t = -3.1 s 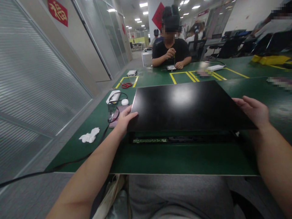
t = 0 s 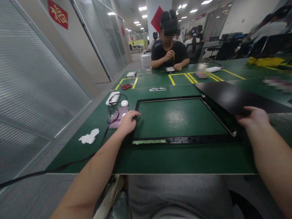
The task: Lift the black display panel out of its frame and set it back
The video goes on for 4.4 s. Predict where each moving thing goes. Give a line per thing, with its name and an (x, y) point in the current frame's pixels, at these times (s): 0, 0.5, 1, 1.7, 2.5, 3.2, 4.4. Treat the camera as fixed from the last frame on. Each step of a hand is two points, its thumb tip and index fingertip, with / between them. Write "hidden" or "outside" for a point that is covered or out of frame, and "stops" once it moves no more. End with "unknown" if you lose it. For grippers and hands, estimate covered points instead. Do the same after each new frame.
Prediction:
black display panel: (238, 97) (239, 96) (236, 90) (187, 105) (171, 111) (173, 112) (174, 116)
left hand: (133, 121)/(141, 116) (133, 122)/(141, 115) (138, 117)/(140, 113) (131, 105)/(136, 107) (130, 110)/(130, 105) (134, 111)/(133, 106) (141, 116)/(137, 111)
right hand: (242, 107)/(247, 105) (243, 107)/(247, 105) (254, 101)/(260, 103) (240, 102)/(231, 94) (234, 100)/(221, 102) (232, 102)/(222, 104) (218, 109)/(216, 110)

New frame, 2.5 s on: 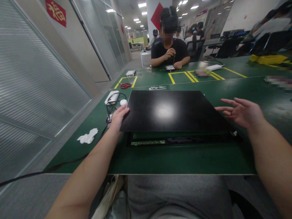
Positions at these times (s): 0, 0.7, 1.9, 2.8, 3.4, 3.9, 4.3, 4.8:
black display panel: (171, 110) (172, 111) (174, 115) stops
left hand: (129, 109)/(129, 104) (133, 110)/(132, 105) (140, 115)/(136, 110) (139, 116)/(135, 112) (140, 115)/(136, 111) (138, 114)/(136, 111) (139, 118)/(137, 115) (139, 119)/(138, 116)
right hand: (236, 99)/(222, 100) (233, 101)/(223, 103) (219, 108)/(217, 110) stops

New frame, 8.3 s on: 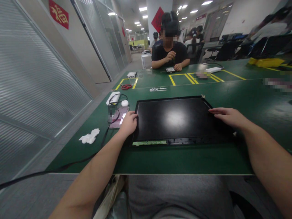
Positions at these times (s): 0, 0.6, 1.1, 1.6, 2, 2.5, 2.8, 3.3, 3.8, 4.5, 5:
left hand: (135, 119)/(139, 116) (135, 119)/(139, 116) (135, 119)/(136, 112) (135, 119)/(137, 117) (131, 119)/(135, 116) (132, 119)/(135, 114) (132, 119)/(135, 115) (132, 119)/(135, 115) (131, 119)/(135, 114) (133, 116)/(133, 109) (137, 113)/(132, 107)
right hand: (216, 116)/(209, 112) (217, 114)/(211, 110) (222, 113)/(218, 110) (237, 104)/(229, 104) (251, 103)/(239, 102) (222, 112)/(229, 108) (218, 113)/(222, 107) (220, 111)/(221, 107) (247, 103)/(228, 102) (218, 114)/(217, 115) (218, 115)/(217, 115)

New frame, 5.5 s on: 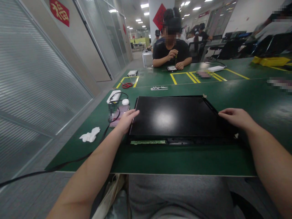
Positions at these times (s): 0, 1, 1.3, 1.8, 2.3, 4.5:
black display panel: (175, 115) (177, 111) (178, 110) (185, 109) (184, 109) hidden
left hand: (140, 111)/(140, 110) (143, 115)/(140, 105) (142, 114)/(137, 103) (138, 112)/(136, 103) (136, 110)/(137, 106) (135, 119)/(136, 114)
right hand: (220, 115)/(219, 115) (229, 105)/(222, 110) (237, 101)/(223, 108) (245, 103)/(226, 103) (236, 107)/(225, 102) unknown

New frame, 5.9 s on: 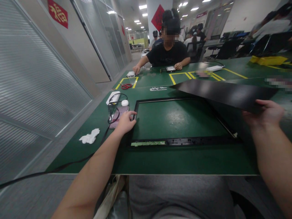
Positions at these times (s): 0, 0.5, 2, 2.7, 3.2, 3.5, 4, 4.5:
black display panel: (226, 93) (193, 104) (169, 109) (173, 113) stops
left hand: (134, 121)/(137, 115) (135, 108)/(137, 108) (130, 108)/(130, 103) (137, 113)/(136, 109) (138, 113)/(137, 109) (139, 113)/(138, 109) (139, 113)/(139, 110) (140, 114)/(140, 111)
right hand: (257, 99)/(262, 102) (245, 102)/(241, 100) (234, 101)/(223, 102) (230, 104)/(226, 106) (230, 104)/(227, 106) (230, 104)/(229, 107) (222, 107)/(223, 108) (218, 110)/(219, 111)

